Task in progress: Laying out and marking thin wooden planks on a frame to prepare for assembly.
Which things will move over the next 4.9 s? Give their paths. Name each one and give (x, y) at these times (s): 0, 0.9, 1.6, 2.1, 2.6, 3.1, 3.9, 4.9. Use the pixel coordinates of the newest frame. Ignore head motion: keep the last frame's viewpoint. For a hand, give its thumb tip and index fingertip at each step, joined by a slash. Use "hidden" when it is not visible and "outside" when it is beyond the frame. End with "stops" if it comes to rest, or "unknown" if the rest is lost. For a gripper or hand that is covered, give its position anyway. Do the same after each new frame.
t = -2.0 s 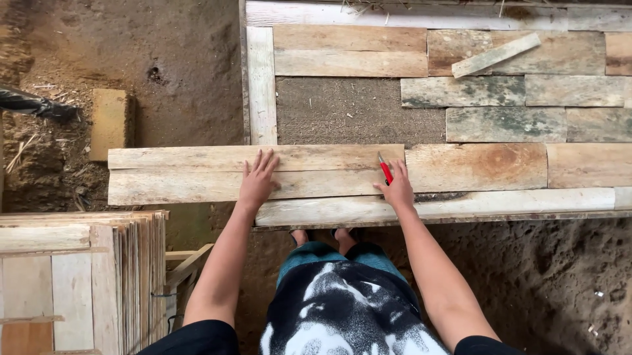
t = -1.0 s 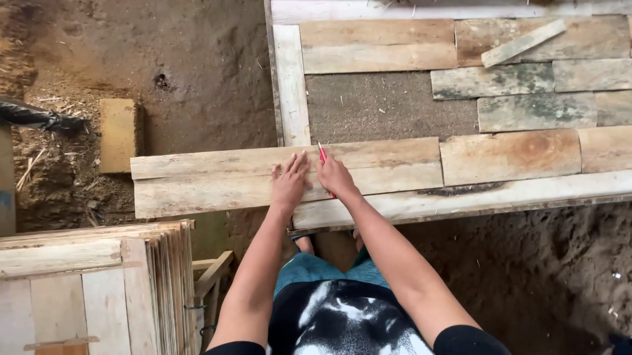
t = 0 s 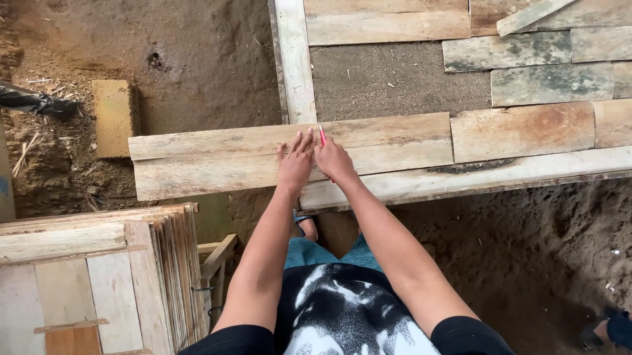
red utility knife: (324, 140) (327, 167) (352, 194) (417, 190) (505, 110) (543, 28) (466, 64) (402, 129)
narrow wooden guide strip: (534, 12) (534, 12) (534, 12) (534, 12) (534, 12) (534, 12) (440, 32) (371, 109)
long thin wooden plank: (291, 157) (289, 156) (296, 155) (295, 155) (336, 125) (387, 95) (376, 104) (360, 112)
left hand: (309, 158)/(316, 139) (314, 164)/(315, 138) (317, 164)/(312, 132) (308, 136)/(305, 132) (341, 107)/(340, 102) (396, 82)/(396, 58) (364, 105)/(363, 75) (376, 124)/(370, 90)
right hand: (319, 147)/(325, 149) (322, 174)/(326, 179) (347, 197)/(346, 204) (410, 190)/(405, 193) (498, 107)/(494, 108) (526, 23)/(528, 34) (450, 62)/(456, 69) (394, 140)/(392, 137)

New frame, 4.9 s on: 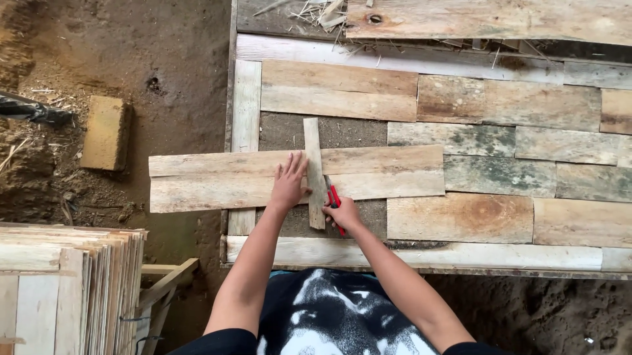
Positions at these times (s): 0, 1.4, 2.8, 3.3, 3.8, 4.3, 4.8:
red utility knife: (334, 200) (342, 210) (329, 208) (334, 207) (335, 208) (331, 206) (331, 205)
narrow wooden guide strip: (314, 174) (303, 180) (310, 182) stops
left hand: (311, 192)/(309, 160) (302, 182)/(291, 170) (309, 199)/(310, 173) (310, 198)/(311, 167) stops
right hand: (324, 210)/(324, 206) (329, 215)/(331, 216) (315, 221)/(321, 216) (321, 222)/(326, 217) stops

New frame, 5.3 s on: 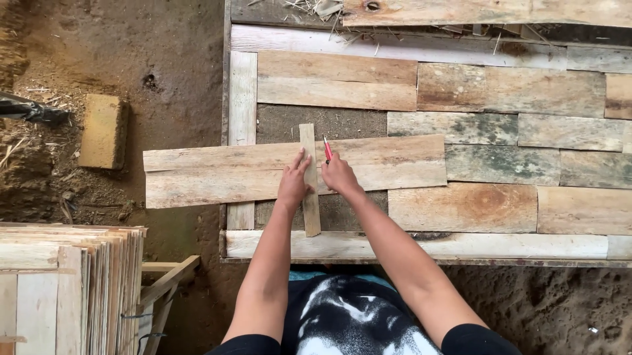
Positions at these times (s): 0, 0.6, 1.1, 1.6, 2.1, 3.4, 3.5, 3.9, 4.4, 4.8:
red utility knife: (328, 153) (321, 155) (323, 155) (319, 154) (318, 176) (315, 156) (317, 159) (316, 188) (326, 187) (319, 154)
left hand: (314, 194)/(311, 156) (310, 191)/(312, 156) (310, 191)/(313, 156) (309, 190)/(312, 156) (308, 189)/(310, 157) (307, 186)/(310, 155) (311, 180)/(311, 156) (308, 188)/(309, 156) stops
right hand: (321, 166)/(327, 166) (318, 167)/(324, 169) (319, 166)/(325, 168) (313, 167)/(321, 167) (306, 193)/(318, 191) (310, 166)/(318, 163) (310, 171)/(319, 168) (307, 200)/(318, 199) (322, 197)/(329, 198) (314, 164)/(323, 163)

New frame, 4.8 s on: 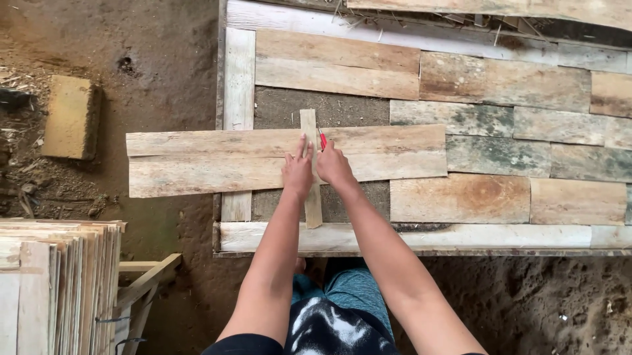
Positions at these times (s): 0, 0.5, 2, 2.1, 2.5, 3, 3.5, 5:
red utility knife: (323, 142) (321, 154) (319, 142) (320, 146) (321, 177) (331, 187) (322, 141) (334, 194)
right hand: (318, 152)/(326, 152) (315, 165)/(324, 164) (311, 153)/(319, 152) (314, 158)/(321, 155) (315, 189)/(323, 187) (325, 199)/(331, 199) (316, 154)/(323, 154) (312, 214)/(337, 197)

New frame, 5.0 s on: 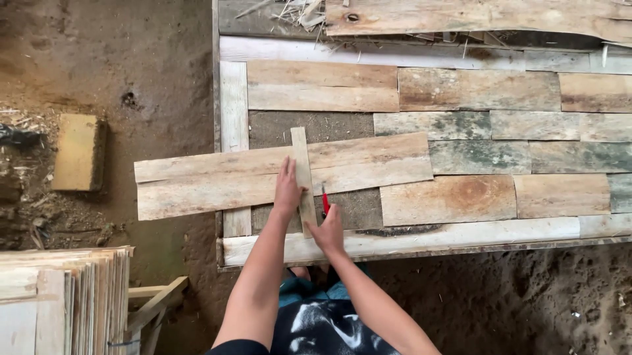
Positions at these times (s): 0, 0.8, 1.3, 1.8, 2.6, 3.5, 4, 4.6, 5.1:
red utility knife: (325, 202) (429, 146) (436, 157) (440, 156) (448, 162) (469, 139) (494, 107) (426, 173) (382, 164)
narrow wooden guide strip: (304, 181) (439, 90) (444, 87) stops
long thin wooden plank: (284, 176) (276, 179) (280, 181) (286, 180) (296, 164) (295, 164) (219, 160) (219, 165) (231, 173)
short thin wooden plank: hidden hidden hidden hidden hidden hidden (410, 129) (367, 136) (378, 126)
left hand: (306, 188)/(293, 160) (296, 175)/(293, 157) (304, 161)/(296, 151) (311, 147)/(302, 153) (309, 135)/(312, 124) unknown
right hand: (305, 223)/(328, 205) (428, 133)/(420, 144) (424, 159)/(436, 158) (432, 151)/(438, 157) (438, 155)/(442, 161) (442, 148)/(448, 149) (465, 113)/(474, 117) (413, 169)/(418, 172) (361, 167)/(371, 170)

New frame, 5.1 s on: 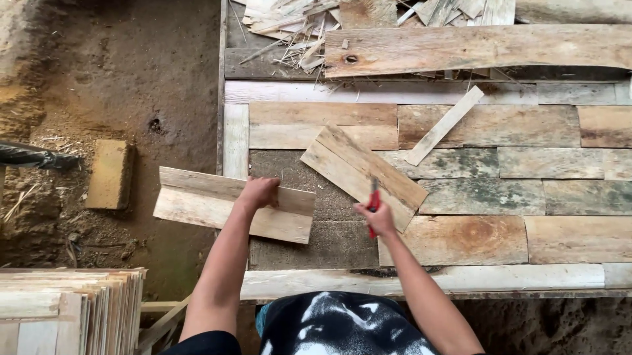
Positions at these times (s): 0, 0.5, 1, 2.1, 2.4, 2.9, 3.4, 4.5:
red utility knife: (373, 206) (343, 209) (400, 148) (424, 212) (418, 214) (396, 237) (398, 243) (390, 243)
long thin wooden plank: (235, 204) (258, 209) (309, 107) (365, 64) stops
short thin wooden plank: (363, 177) (363, 177) (363, 177) (364, 174) (349, 190) (321, 236) (316, 245) (306, 248)
left hand: (278, 209)/(277, 190) (304, 196)/(300, 171) (211, 156)/(203, 149) (316, 149)/(308, 139) (291, 167)/(287, 164) (260, 223)/(255, 218) (256, 242)/(249, 233) (265, 256)/(256, 231)
right hand: (352, 209)/(363, 212) (326, 211)/(336, 216) (389, 141)/(392, 150) (410, 211)/(414, 211) (404, 214)/(407, 214) (383, 240)/(386, 236) (386, 247)/(389, 242) (380, 246)/(381, 239)

